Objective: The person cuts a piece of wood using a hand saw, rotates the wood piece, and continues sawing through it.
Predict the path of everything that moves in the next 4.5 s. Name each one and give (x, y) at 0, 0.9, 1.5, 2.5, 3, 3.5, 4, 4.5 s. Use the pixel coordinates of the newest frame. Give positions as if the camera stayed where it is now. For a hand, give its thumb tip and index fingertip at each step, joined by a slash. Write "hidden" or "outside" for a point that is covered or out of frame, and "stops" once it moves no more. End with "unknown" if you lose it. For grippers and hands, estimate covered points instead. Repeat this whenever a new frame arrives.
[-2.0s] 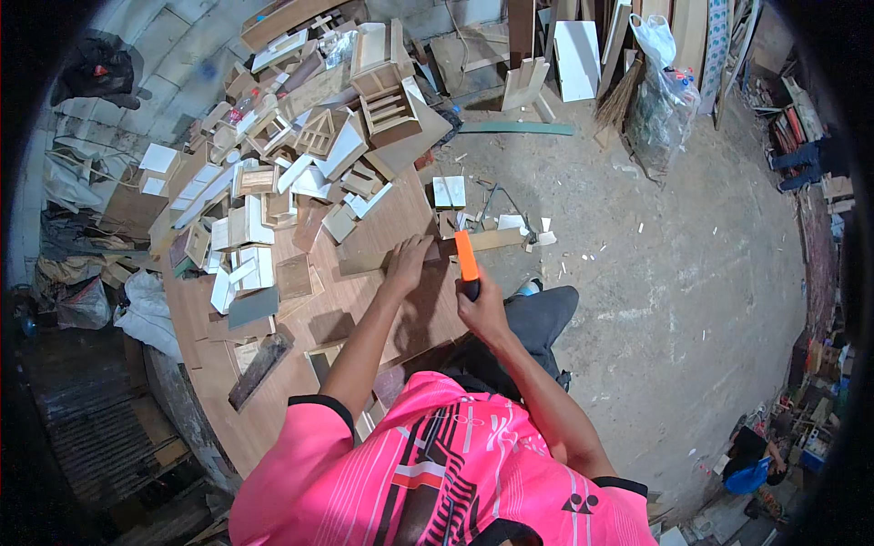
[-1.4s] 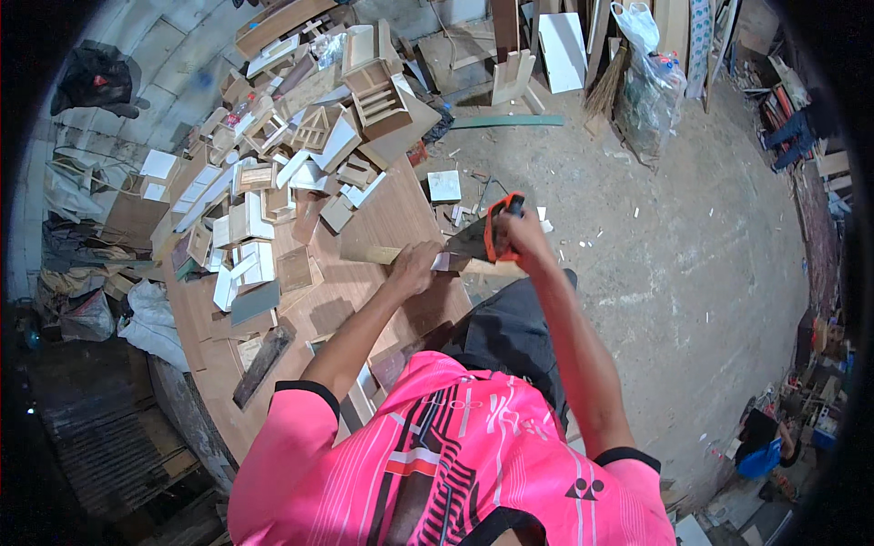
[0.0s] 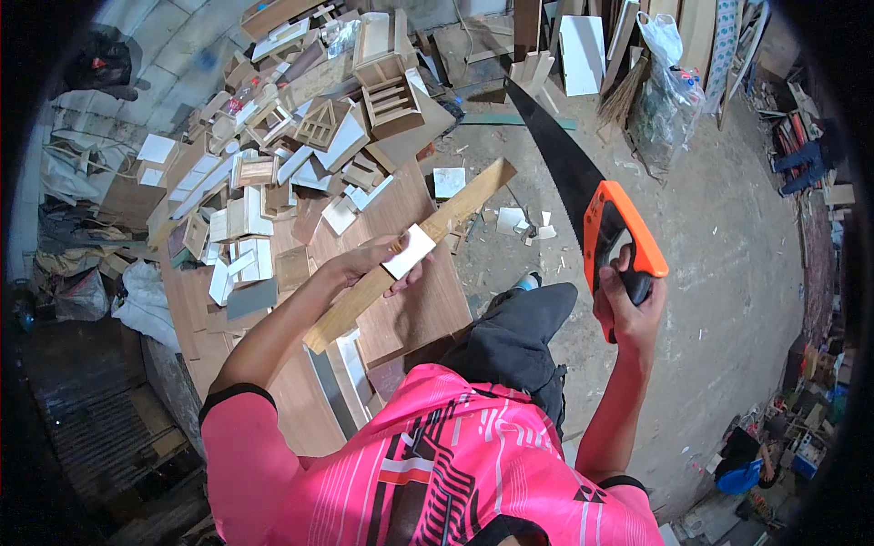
hand saw with orange and black handle: (590, 202) (611, 253) (589, 269) (553, 271) (499, 267) (472, 269) (472, 263) (468, 232)
long wooden strip with small white piece: (410, 254) (468, 234) (468, 233) (421, 241) stops
left hand: (412, 238)/(431, 259) (503, 236)/(498, 235) (498, 245)/(494, 238) (434, 249)/(424, 226) (439, 220)/(432, 215) (422, 222)/(420, 224) (424, 224)/(424, 225) (440, 221)/(432, 226)
right hand: (606, 269)/(621, 265) (599, 329)/(613, 330) (581, 355)/(594, 357) (549, 338)/(558, 326) (502, 332)/(512, 312) (473, 344)/(479, 310) (480, 338)/(481, 312) (463, 296)/(472, 273)

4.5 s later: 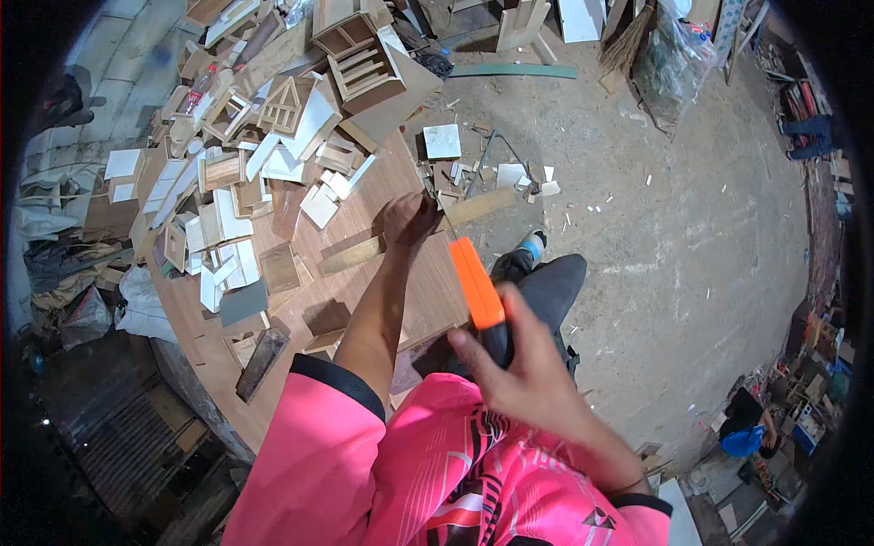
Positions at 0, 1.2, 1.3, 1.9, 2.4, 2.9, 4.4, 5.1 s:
hand saw with orange and black handle: (464, 257) (406, 163) (406, 154) (424, 164) (428, 164) (422, 155) (424, 175) (424, 163)
long wooden strip with small white piece: (418, 229) (397, 240) (394, 241) (409, 235) (402, 239) (409, 234) stops
right hand: (462, 341)/(472, 308) (402, 197)/(401, 191) (405, 190)/(407, 185) (416, 184)/(417, 184) (420, 194)/(423, 183) (412, 171)/(418, 176) (419, 190)/(425, 195) (417, 189)/(423, 187)

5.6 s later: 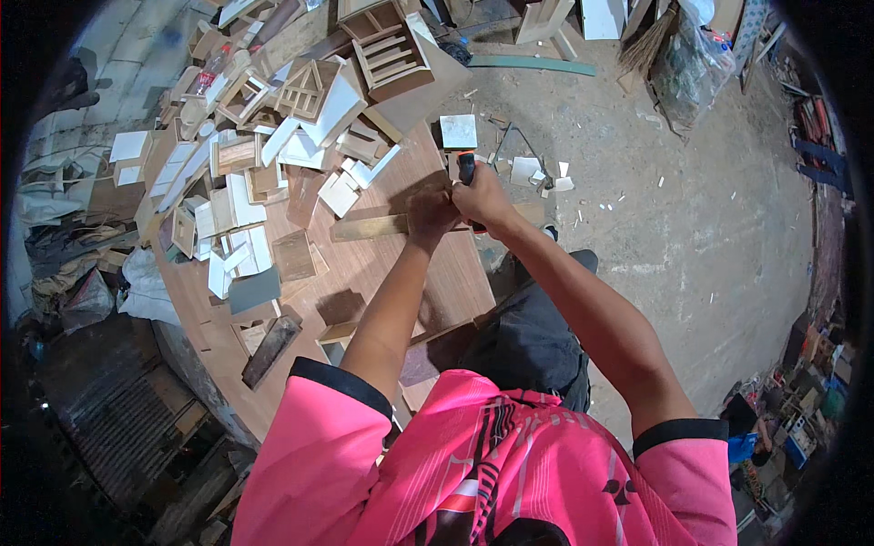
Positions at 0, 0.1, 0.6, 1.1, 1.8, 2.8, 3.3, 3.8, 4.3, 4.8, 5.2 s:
hand saw with orange and black handle: (467, 173) (468, 173) (476, 155) (483, 189) (493, 224) (508, 283) (506, 272) (497, 260) (501, 257) (500, 250) (500, 249)
left hand: (468, 205)/(451, 200) (467, 204)/(451, 200) (466, 202)/(453, 199) (466, 203)/(461, 201) (461, 198)/(450, 199) (443, 194)/(443, 197) (461, 194)/(451, 205) (460, 196)/(448, 201) (457, 193)/(445, 199) (459, 188)/(450, 197) (438, 203)/(441, 188)
right hand: (457, 187)/(462, 180) (459, 185)/(463, 180) (455, 175)/(458, 178) (471, 202)/(474, 189) (486, 267)/(492, 247) (507, 369)/(520, 337) (501, 355)/(516, 321) (496, 332)/(498, 309) (498, 325)/(498, 299) (499, 317)/(504, 292) (499, 312)/(502, 287)

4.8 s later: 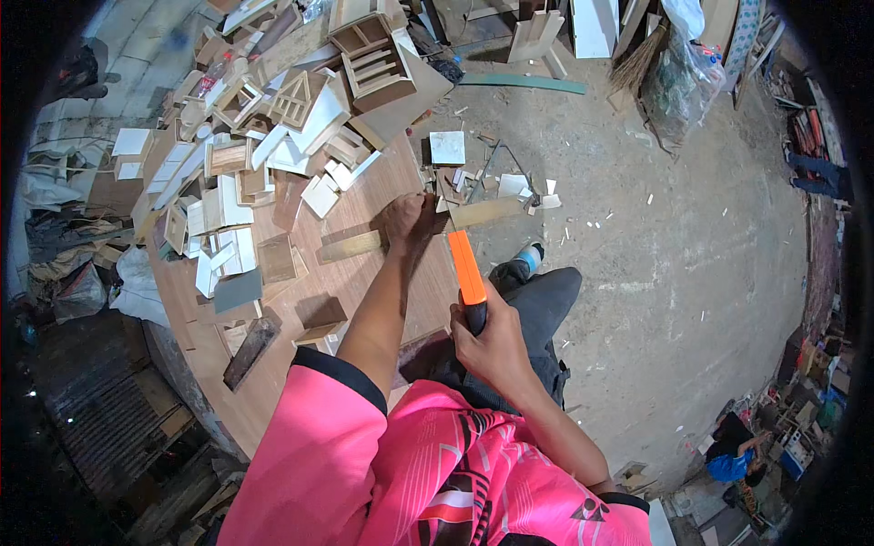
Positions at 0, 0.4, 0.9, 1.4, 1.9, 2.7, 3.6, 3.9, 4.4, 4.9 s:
hand saw with orange and black handle: (460, 250) (462, 249) (445, 246) (453, 248) (453, 254) (459, 266) (450, 236) (447, 244) (457, 231) (455, 238)
left hand: (434, 197)/(426, 207) (415, 213)/(418, 199) (407, 226)/(411, 204) (411, 221)/(414, 200) (426, 237)/(421, 213) stops
right hand: (459, 317)/(464, 292) (459, 312)/(463, 287) (449, 319)/(451, 294) (455, 312)/(460, 300) (457, 331)/(460, 293) (464, 349)/(466, 312) (458, 303)/(461, 291) (452, 322)/(452, 288) (458, 297)/(458, 276) (456, 290)/(460, 279)

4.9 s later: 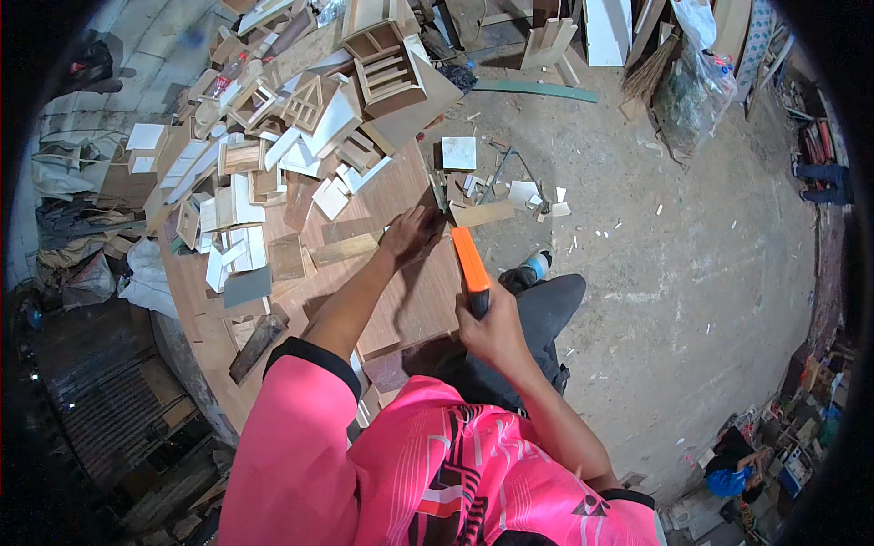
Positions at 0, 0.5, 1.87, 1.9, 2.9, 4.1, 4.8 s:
hand saw with orange and black handle: (463, 244) (463, 213) (443, 174) (445, 174) (429, 171) (435, 175) (438, 170)
left hand: (434, 237)/(435, 224) (439, 236)/(443, 222) (453, 219)/(441, 215) (453, 219)/(442, 214) (447, 221)/(436, 215) stops
right hand: (461, 295)/(465, 284) (461, 265)/(465, 255) (431, 195)/(435, 191) (431, 195)/(435, 192) (423, 193)/(424, 188) (429, 187)/(433, 182) (434, 191)/(434, 188)

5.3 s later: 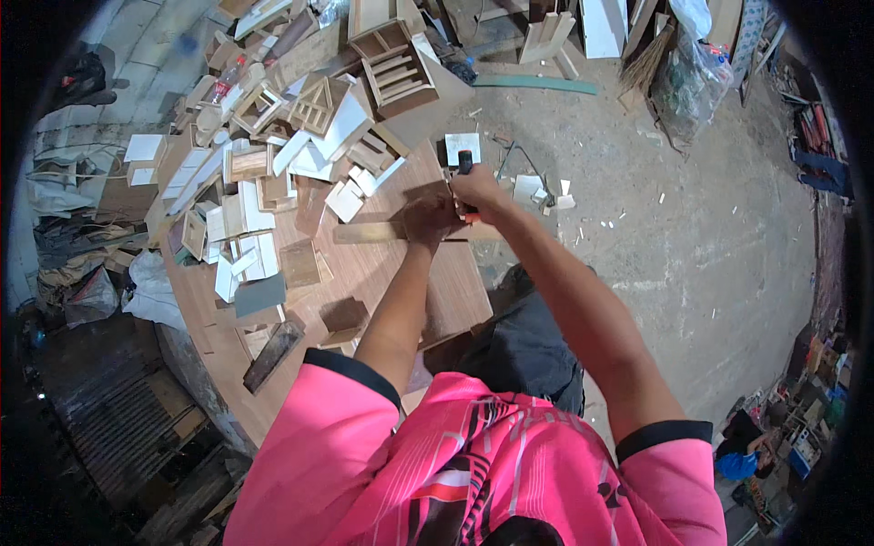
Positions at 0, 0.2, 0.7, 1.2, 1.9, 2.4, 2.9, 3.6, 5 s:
hand saw with orange and black handle: (464, 168) (474, 167) (451, 174) (452, 185) (428, 165) (448, 168) (443, 162) (440, 185) (452, 154)
right hand: (452, 185)/(454, 189) (458, 182)/(463, 183) (443, 194)/(452, 194) (450, 200)/(453, 183) (434, 193)/(435, 189) (443, 188)/(447, 183) (438, 186)/(440, 184) (438, 207)/(445, 194) (450, 181)/(453, 183)

